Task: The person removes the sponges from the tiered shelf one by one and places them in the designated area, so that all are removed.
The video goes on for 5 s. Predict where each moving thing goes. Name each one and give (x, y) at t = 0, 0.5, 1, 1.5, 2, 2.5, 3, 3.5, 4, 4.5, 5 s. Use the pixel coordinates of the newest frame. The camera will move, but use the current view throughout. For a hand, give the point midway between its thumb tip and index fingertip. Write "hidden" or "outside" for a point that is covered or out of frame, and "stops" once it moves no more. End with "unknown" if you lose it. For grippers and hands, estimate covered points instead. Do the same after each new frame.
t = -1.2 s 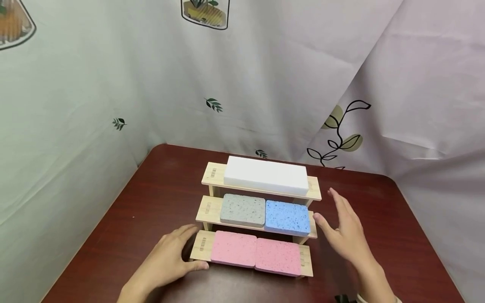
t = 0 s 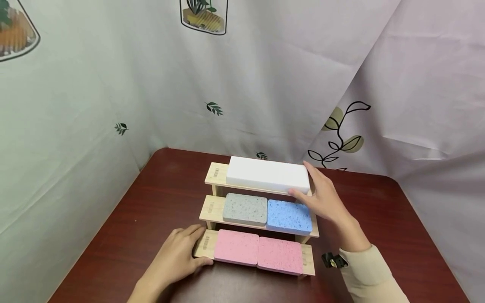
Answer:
wooden tiered shelf: (259, 219) (262, 206) (263, 194) stops
white sponge: (289, 177) (289, 165) (288, 155) (297, 152) (316, 158) (341, 165) (353, 184) (339, 201) (337, 208) (345, 215) (345, 215)
left hand: (204, 248) (210, 233) (214, 218) stops
right hand: (296, 176) (295, 165) (294, 155) (303, 152) (322, 161) (344, 169) (358, 189) (343, 206) (337, 210) (336, 171) (270, 148)

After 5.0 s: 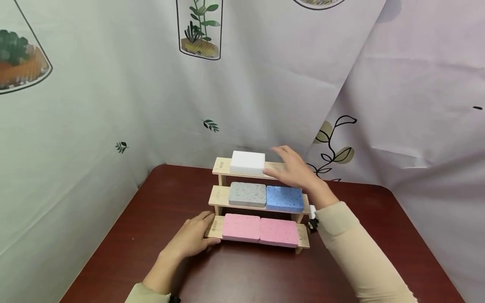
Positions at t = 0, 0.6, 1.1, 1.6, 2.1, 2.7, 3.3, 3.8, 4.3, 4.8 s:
white sponge: (248, 163) (247, 163) (257, 161) (279, 167) (301, 175) (325, 178) (347, 192) (355, 206) (361, 213) (359, 220)
right hand: (264, 160) (251, 163) (263, 163) (284, 168) (305, 176) (329, 179) (353, 196) (362, 209) (370, 216) (367, 222)

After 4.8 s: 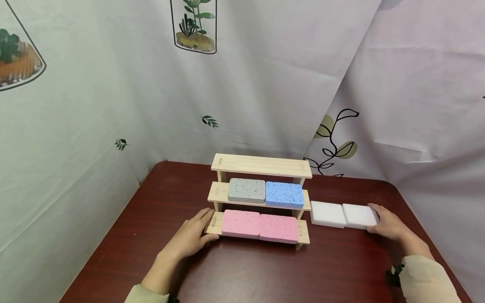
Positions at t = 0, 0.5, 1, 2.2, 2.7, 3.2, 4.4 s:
blue speckled sponge: (285, 194) (285, 194) (285, 194) (285, 194) (285, 194) (288, 198) (306, 199)
right hand: (370, 218) (370, 210) (353, 188) (300, 196) (291, 197) (292, 201) (311, 204)

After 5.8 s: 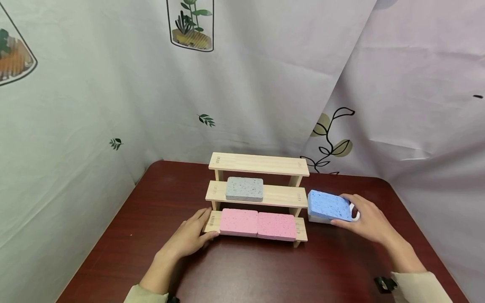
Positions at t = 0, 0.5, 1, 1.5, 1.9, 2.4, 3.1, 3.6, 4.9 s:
blue speckled sponge: (330, 206) (333, 215) (334, 226) (333, 232) (332, 233) (331, 233) stops
right hand: (336, 211) (339, 220) (339, 231) (339, 236) (335, 238) (334, 238) (335, 214) (315, 197) (262, 193)

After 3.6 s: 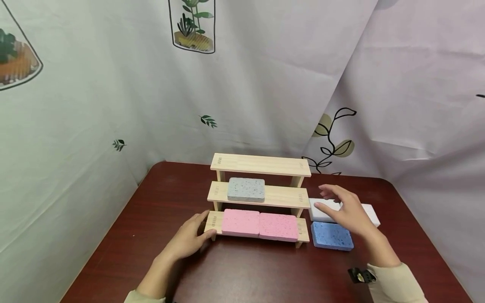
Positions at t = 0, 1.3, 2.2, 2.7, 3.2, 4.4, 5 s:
gray speckled sponge: (246, 189) (246, 189) (246, 189) (247, 189) (248, 191) (279, 196) (297, 198)
right hand: (316, 198) (263, 193) (258, 191) (256, 190) (254, 192) (287, 198) (306, 202)

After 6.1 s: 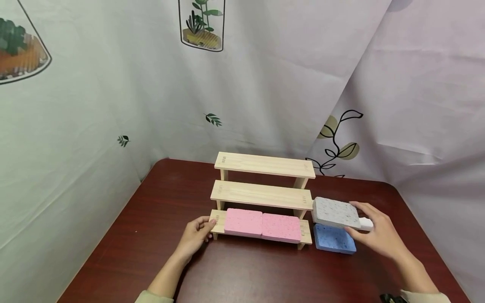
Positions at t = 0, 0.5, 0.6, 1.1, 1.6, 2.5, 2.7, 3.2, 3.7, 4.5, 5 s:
gray speckled sponge: (336, 213) (353, 223) (357, 226) (371, 233) (377, 239) (377, 244) stops
right hand: (347, 219) (364, 228) (367, 230) (381, 237) (388, 244) (386, 248) (385, 244) (367, 217) (321, 212) (284, 226) (288, 223)

